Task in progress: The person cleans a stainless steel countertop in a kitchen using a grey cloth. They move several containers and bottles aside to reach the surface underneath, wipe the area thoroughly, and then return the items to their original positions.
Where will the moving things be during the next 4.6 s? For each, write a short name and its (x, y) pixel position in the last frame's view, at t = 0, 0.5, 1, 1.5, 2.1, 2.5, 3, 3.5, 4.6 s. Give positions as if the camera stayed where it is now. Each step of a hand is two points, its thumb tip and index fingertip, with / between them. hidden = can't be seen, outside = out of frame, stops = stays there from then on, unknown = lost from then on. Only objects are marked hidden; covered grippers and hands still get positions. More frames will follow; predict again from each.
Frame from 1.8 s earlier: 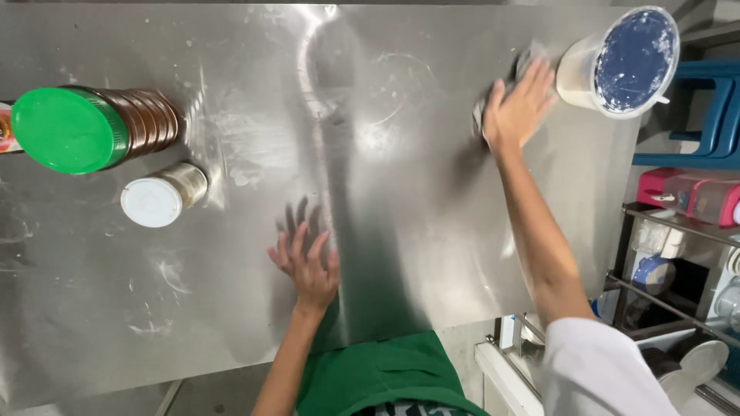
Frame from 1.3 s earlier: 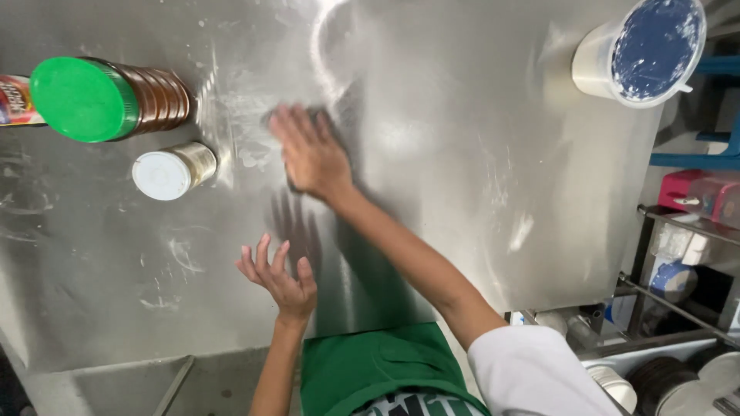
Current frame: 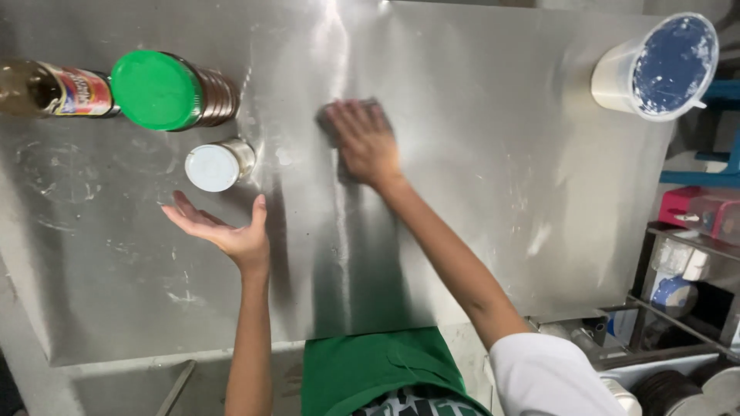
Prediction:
grey cloth: (353, 133) (523, 91) (464, 102) (333, 188) (536, 149) (323, 201) (465, 187) (485, 201) (416, 186)
small spice jar with white lid: (221, 163) (221, 163) (221, 163) (221, 163) (223, 169) (219, 167) (234, 173) (291, 191) (365, 205)
left hand: (261, 193)/(164, 209) (265, 197)/(184, 200) (258, 200)/(182, 201) (256, 194)/(169, 198) (269, 170)/(183, 169) (251, 166)/(173, 163) (259, 173)/(196, 166) (314, 194)/(256, 179) (372, 211)/(342, 184)
right hand: (343, 139)/(329, 107) (564, 84)/(568, 60) (428, 104)/(449, 65) (342, 175)/(335, 162) (518, 131)/(558, 119) (304, 203)/(293, 193) (487, 186)/(494, 170) (444, 188)/(476, 161) (389, 189)/(390, 165)

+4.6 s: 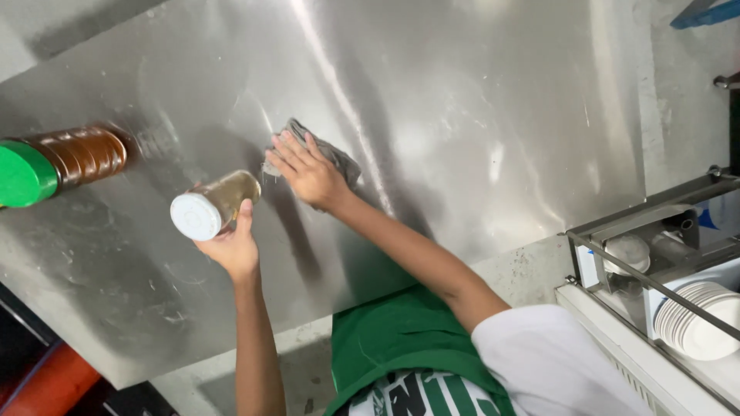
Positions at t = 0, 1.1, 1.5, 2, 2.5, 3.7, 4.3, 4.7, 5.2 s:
grey cloth: (314, 158) (483, 120) (575, 71) (325, 148) (593, 137) (559, 188) (328, 146) (234, 166) (328, 41)
small spice jar with white lid: (216, 205) (428, 34) (454, 37) (467, 33) (496, 43) (527, 42) stops
large ribbed jar with green lid: (55, 163) (55, 163) (55, 163) (55, 163) (55, 163) (55, 163) (55, 163) (55, 163) (73, 165)
left hand: (247, 204)/(194, 192) (445, 59)/(416, 5) (466, 64)/(448, 4) (475, 64)/outside (499, 71)/(495, 16) (420, 172)/(411, 141) (213, 210)/(137, 216) (131, 173)/(32, 198) (114, 158)/(61, 171)
right hand: (285, 172)/(270, 149) (465, 113)/(473, 87) (560, 47)/(598, 19) (308, 175)/(293, 143) (587, 122)/(622, 100) (544, 176)/(581, 162) (298, 145)/(312, 114) (225, 171)/(197, 150) (303, 29)/outside

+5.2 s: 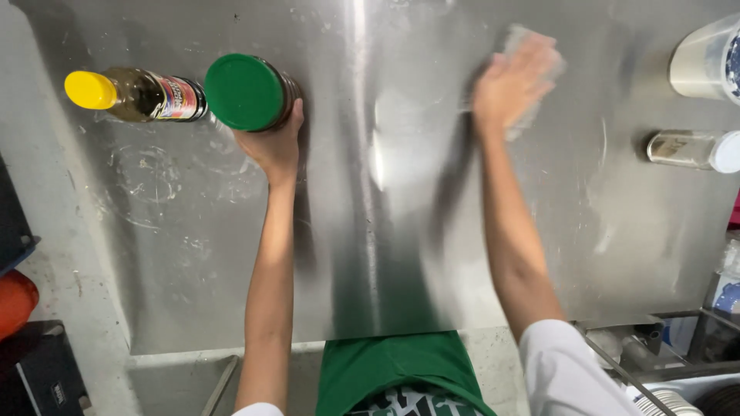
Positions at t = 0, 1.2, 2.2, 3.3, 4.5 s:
grey cloth: (520, 79) (363, 35) (549, 178) (531, 180) (309, 44)
large ribbed jar with green lid: (254, 95) (296, 217) (577, 102) (661, 108) (661, 108)
dark sauce bottle with yellow cap: (141, 95) (141, 95) (141, 95) (141, 95) (169, 78)
left hand: (296, 104)/(245, 96) (327, 219)/(287, 205) (598, 143)/(579, 69) (594, 155)/(605, 104) (208, 87)/(100, 63)
right hand: (501, 59)/(536, 38) (339, 36)/outside (521, 167)/(539, 139) (499, 182)/(511, 156) (275, 42)/(277, 6)

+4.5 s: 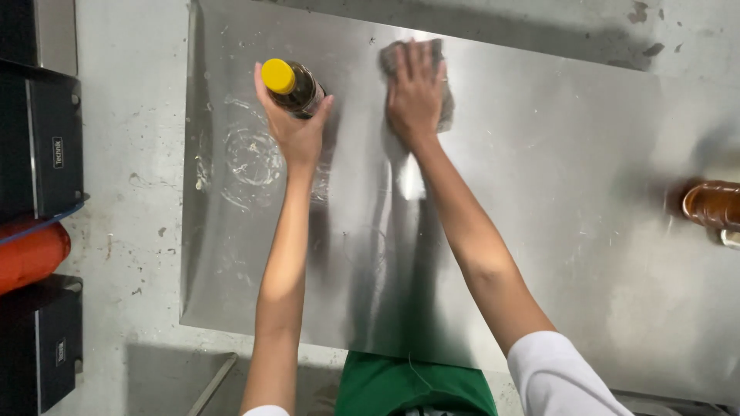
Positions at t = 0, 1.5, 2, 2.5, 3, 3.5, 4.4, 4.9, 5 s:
grey cloth: (419, 83) (578, 236) (574, 222) (581, 233) (574, 239) (571, 208) (326, 171) (567, 134) (561, 129)
dark sauce bottle with yellow cap: (294, 89) (623, 175) (680, 255) (702, 258) (717, 259) stops
left hand: (333, 104)/(260, 68) (657, 213)/(670, 162) (700, 281)/(729, 248) (711, 281)/outside (607, 262)/(611, 234) (386, 267)/(372, 251) (300, 291)/(282, 279) (228, 275)/(203, 265) (211, 270)/(186, 258)
right hand: (390, 76)/(400, 47) (551, 227)/(562, 205) (554, 222)/(569, 204) (556, 228)/(577, 208) (540, 232)/(558, 211) (554, 194)/(570, 176) (297, 178)/(289, 148) (566, 122)/(597, 96) (561, 110)/(595, 92)

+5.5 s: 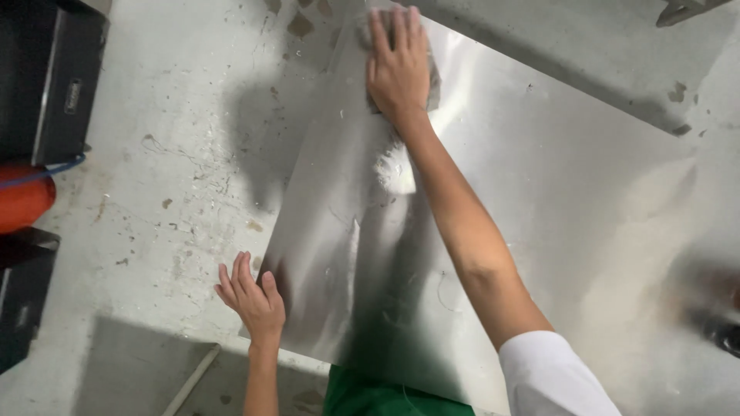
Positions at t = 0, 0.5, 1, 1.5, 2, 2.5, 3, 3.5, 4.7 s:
grey cloth: (400, 64) (612, 121) (438, 37) (331, 124) (350, 65) (283, 264) (282, 238) (289, 247) (303, 168)
left hand: (267, 273)/(249, 256) (272, 269)/(257, 250) (279, 263)/(265, 244) (281, 271)/(252, 253) (253, 321)/(222, 303) (236, 368)/(209, 352) (221, 394)/(195, 380) (234, 387)/(213, 371) (260, 353)/(241, 332)
right hand: (373, 52)/(375, 10) (614, 85)/(610, 97) outside/(431, 14) (288, 140)/(310, 130) (314, 82)/(343, 75) (246, 283)/(259, 271) (245, 253)/(263, 242) (249, 268)/(261, 247) (263, 176)/(279, 170)

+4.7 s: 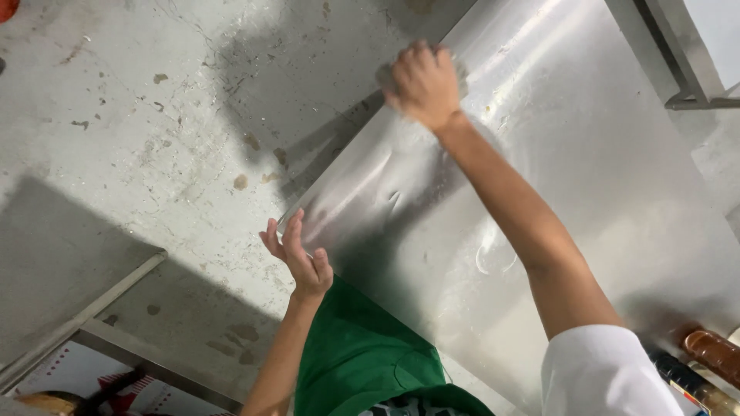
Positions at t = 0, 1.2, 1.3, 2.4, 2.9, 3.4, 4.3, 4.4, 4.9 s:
grey cloth: (423, 79) (412, 159) (422, 153) (491, 123) (553, 96) (524, 127) (514, 158) (507, 148) (505, 159)
left hand: (318, 246)/(303, 219) (324, 214)/(300, 185) (324, 214)/(300, 186) (326, 213)/(305, 185) (326, 210)/(308, 185) (325, 211)/(308, 185) stops
right hand: (379, 70)/(396, 70) (409, 182)/(393, 150) (418, 178)/(400, 147) (480, 114)/(473, 92) (599, 93)/(613, 64) (487, 130)/(512, 97) (503, 141)/(498, 129) (496, 129)/(491, 118) (494, 142)/(491, 125)

